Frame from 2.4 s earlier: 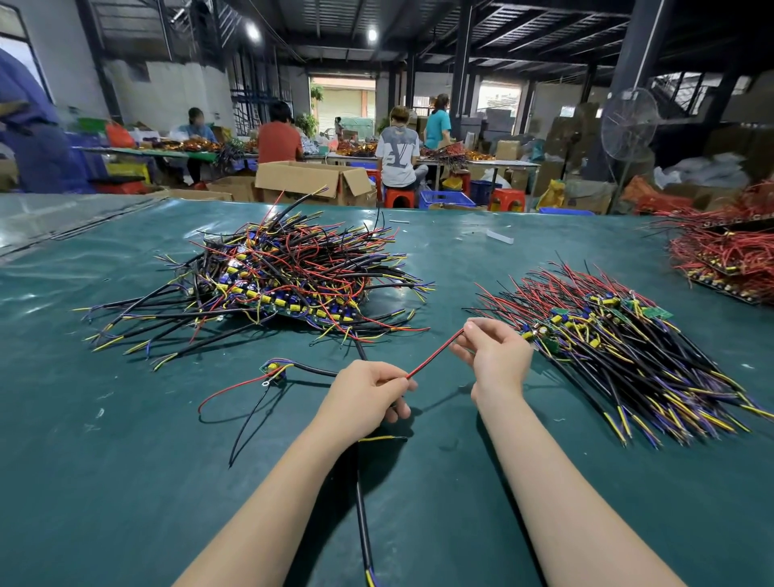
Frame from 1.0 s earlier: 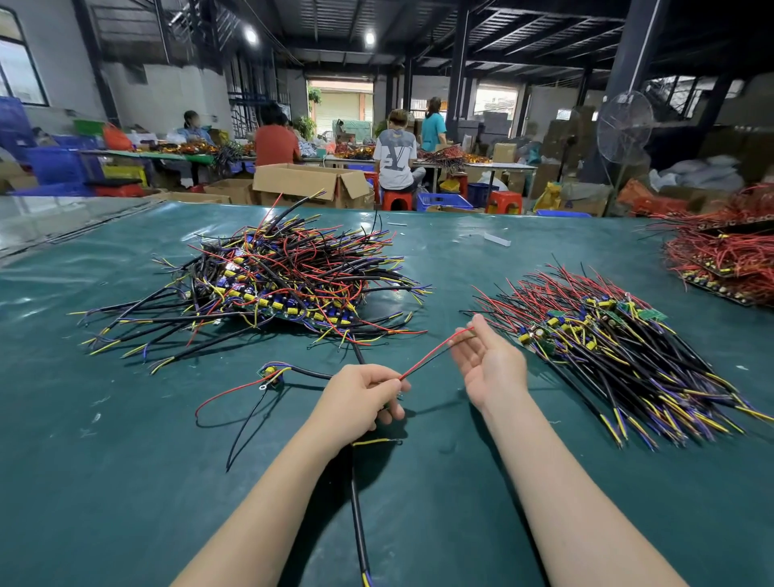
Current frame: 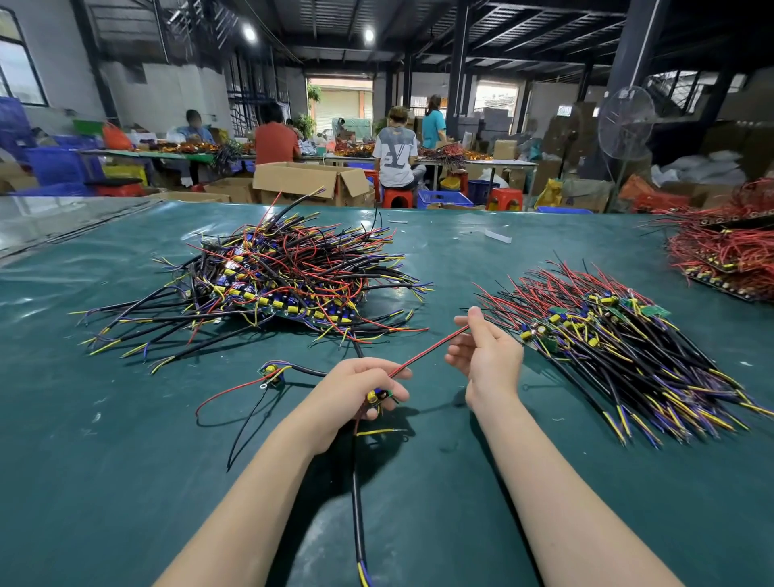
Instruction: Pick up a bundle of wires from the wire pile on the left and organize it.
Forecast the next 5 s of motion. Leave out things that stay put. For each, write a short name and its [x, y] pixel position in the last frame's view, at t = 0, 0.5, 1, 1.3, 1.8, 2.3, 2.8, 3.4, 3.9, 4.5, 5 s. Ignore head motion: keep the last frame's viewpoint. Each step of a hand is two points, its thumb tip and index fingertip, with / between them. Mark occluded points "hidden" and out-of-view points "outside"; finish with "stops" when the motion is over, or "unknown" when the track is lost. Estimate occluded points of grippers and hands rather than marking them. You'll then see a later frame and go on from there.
wire harness with small circuit board: [376, 397] [379, 407] [370, 405] [373, 407] [373, 408] [372, 404] [366, 399] [384, 372] [381, 367] [365, 381] [345, 378]
left hand: [391, 386]/[413, 376] [404, 400]/[421, 390] [396, 388]/[409, 366] [400, 388]/[419, 367] [402, 391]/[423, 371] [394, 381]/[411, 364] [386, 374]/[390, 365] [383, 376]/[380, 356] [381, 372]/[382, 352] [382, 366]/[379, 365] [363, 363]/[364, 368]
right hand: [470, 306]/[452, 318] [484, 311]/[467, 328] [459, 310]/[446, 325] [474, 312]/[456, 329] [476, 320]/[463, 338] [447, 317]/[435, 326] [404, 337]/[410, 335] [382, 358]/[384, 354] [388, 340]/[386, 354] [378, 360]/[391, 363] [368, 364]/[372, 368]

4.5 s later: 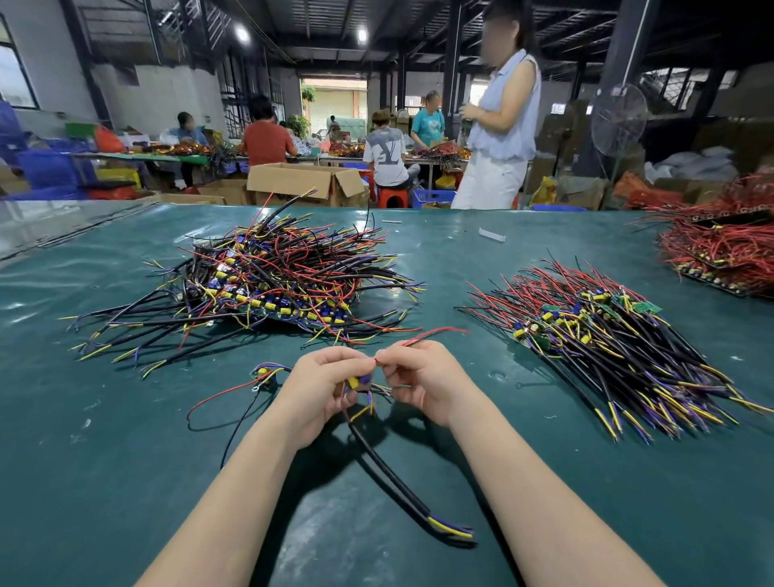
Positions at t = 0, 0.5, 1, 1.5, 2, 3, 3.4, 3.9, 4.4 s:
wire harness with small circuit board: [358, 381] [338, 379] [337, 387] [334, 380] [327, 383] [305, 378] [303, 383] [296, 380] [304, 389]
wire harness with small circuit board: [266, 373] [266, 373] [266, 373] [266, 373] [266, 373] [266, 373] [266, 373] [249, 381] [258, 372]
left hand: [375, 366]/[372, 365] [356, 363]/[356, 368] [353, 369]/[357, 377] [354, 360]/[357, 367] [359, 358]/[350, 375] [353, 347]/[322, 371] [352, 356]/[328, 381] [344, 357]/[323, 377] [356, 371]/[356, 391]
right hand: [371, 360]/[383, 363] [361, 365]/[364, 368] [359, 365]/[369, 370] [362, 356]/[374, 362] [359, 360]/[363, 368] [375, 345]/[378, 354] [378, 351]/[389, 362] [430, 302]/[410, 325] [356, 375]/[356, 394]

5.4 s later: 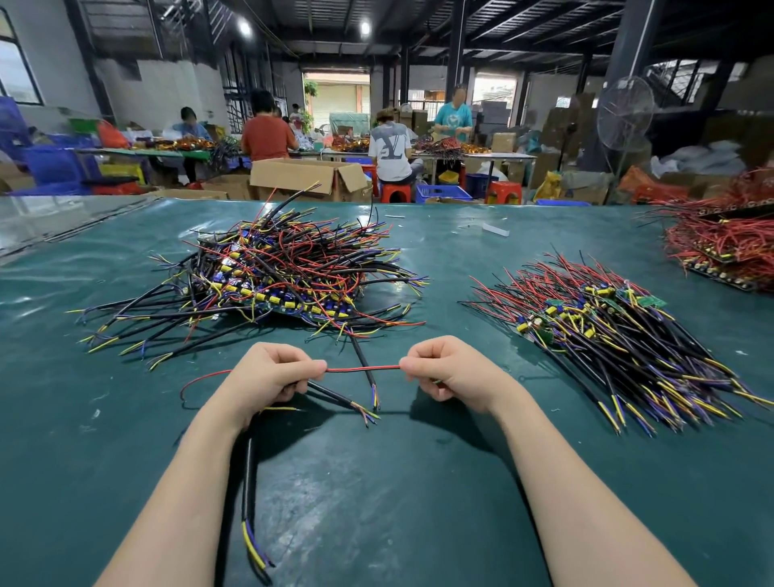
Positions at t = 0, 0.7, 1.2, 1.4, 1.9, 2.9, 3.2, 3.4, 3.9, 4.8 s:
wire harness with small circuit board: [284, 380] [301, 377] [303, 389] [317, 379] [343, 360] [372, 374] [370, 384] [370, 379] [386, 395] [396, 408]
wire harness with small circuit board: [317, 389] [327, 395] [336, 399] [349, 401] [274, 359] [280, 360] [275, 360] [278, 362] [292, 355] [294, 353]
left hand: [325, 366]/[321, 384] [312, 377]/[328, 369] [322, 398]/[330, 387] [339, 371]/[349, 364] [354, 348]/[358, 347] [381, 359]/[384, 359] [370, 371]/[377, 366] [375, 362]/[391, 369] [392, 376]/[412, 384] [413, 387]/[419, 396]
right hand: [396, 365]/[413, 380] [409, 367]/[418, 378] [426, 342]/[421, 348] [439, 319]/[440, 311] [395, 328]/[393, 331] [394, 345]/[400, 338] [388, 345]/[395, 337] [391, 334]/[394, 333] [423, 331]/[423, 321] [477, 306]/[467, 317]

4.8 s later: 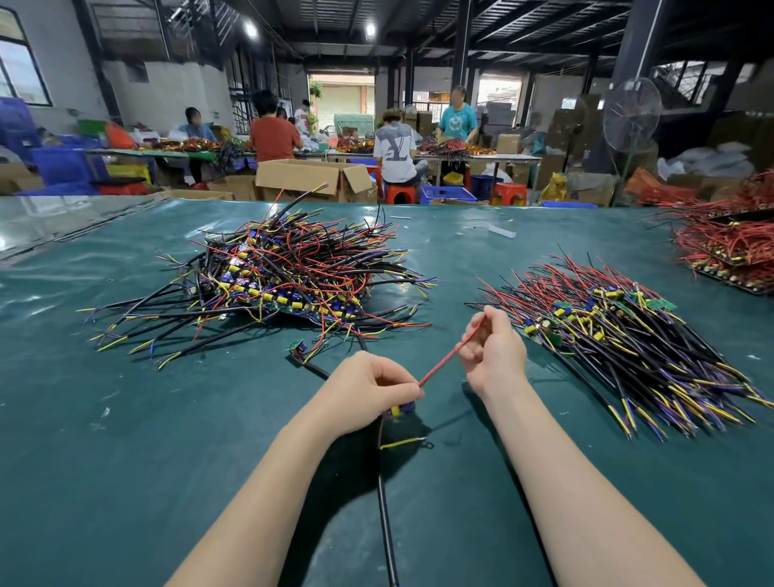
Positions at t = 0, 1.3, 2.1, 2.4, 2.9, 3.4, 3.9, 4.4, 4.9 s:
wire harness with small circuit board: [400, 409] [334, 329] [336, 334] [329, 329] [334, 354] [353, 339] [331, 342] [296, 344] [262, 336]
wire harness with small circuit board: [300, 355] [311, 400] stops
left hand: [418, 389]/[424, 397] [321, 312]/[322, 315] [352, 335]/[340, 330] [341, 334]/[334, 319] [349, 356]/[344, 336] [352, 343]/[347, 331] [332, 341]/[307, 327] [289, 336]/[265, 329] [254, 330]/[228, 329]
right hand: [481, 307]/[472, 318] [363, 345]/[357, 357] [360, 357]/[357, 363] [356, 352]/[347, 355] [344, 372]/[348, 389] [359, 358]/[362, 371] [345, 369]/[338, 381] [333, 382]/[329, 400] [345, 382]/[342, 401]

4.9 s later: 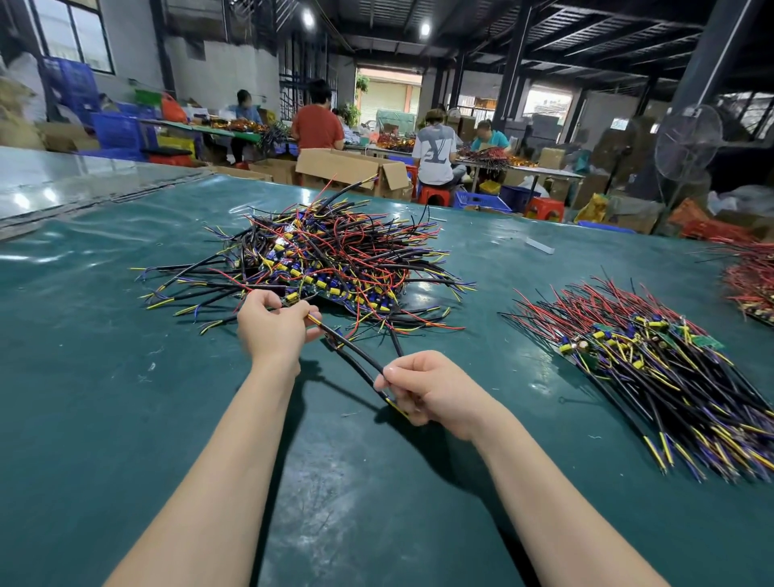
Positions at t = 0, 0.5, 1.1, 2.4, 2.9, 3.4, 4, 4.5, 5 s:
wire harness with small circuit board: [308, 316] [306, 314] [306, 316] [292, 318] [298, 317] [300, 318] [294, 316] [291, 312] [321, 314]
left hand: [299, 309]/[277, 304] [299, 306]/[275, 300] [298, 305]/[275, 299] [285, 310]/[257, 304] [292, 312]/[265, 307] [294, 311]/[267, 308] [286, 307]/[258, 307] [288, 304]/[259, 303] [317, 300]/[295, 296]
right hand: [381, 372]/[378, 390] [396, 343]/[408, 384] [413, 366]/[411, 389] [378, 362]/[383, 349] [396, 344]/[402, 362] [419, 346]/[417, 355] [407, 365]/[404, 365] [396, 371]/[407, 378] [393, 363]/[380, 391]

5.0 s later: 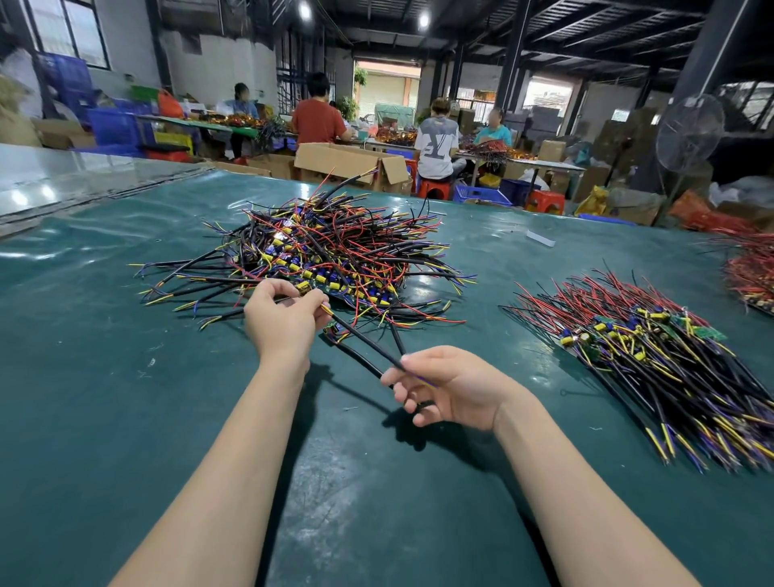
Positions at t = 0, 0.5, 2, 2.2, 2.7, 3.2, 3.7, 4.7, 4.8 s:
wire harness with small circuit board: [322, 307] [308, 310] [416, 344] [422, 350] [433, 358] [422, 352] [418, 348] [428, 368] [432, 371]
left hand: [318, 293]/[296, 290] [305, 301]/[274, 296] [419, 357]/[416, 346] [423, 370]/[417, 360] [424, 376]/[427, 374] [409, 357]/[414, 356] [429, 350]/[423, 365] [431, 383]/[450, 363] [432, 387]/[450, 368]
right hand: [395, 356]/[382, 385] [382, 357]/[405, 390] [426, 328]/[425, 338] [420, 332]/[427, 343] [431, 346]/[437, 339] [434, 341]/[435, 343] [430, 346]/[432, 347] [482, 315]/[482, 322] [485, 315]/[486, 318]

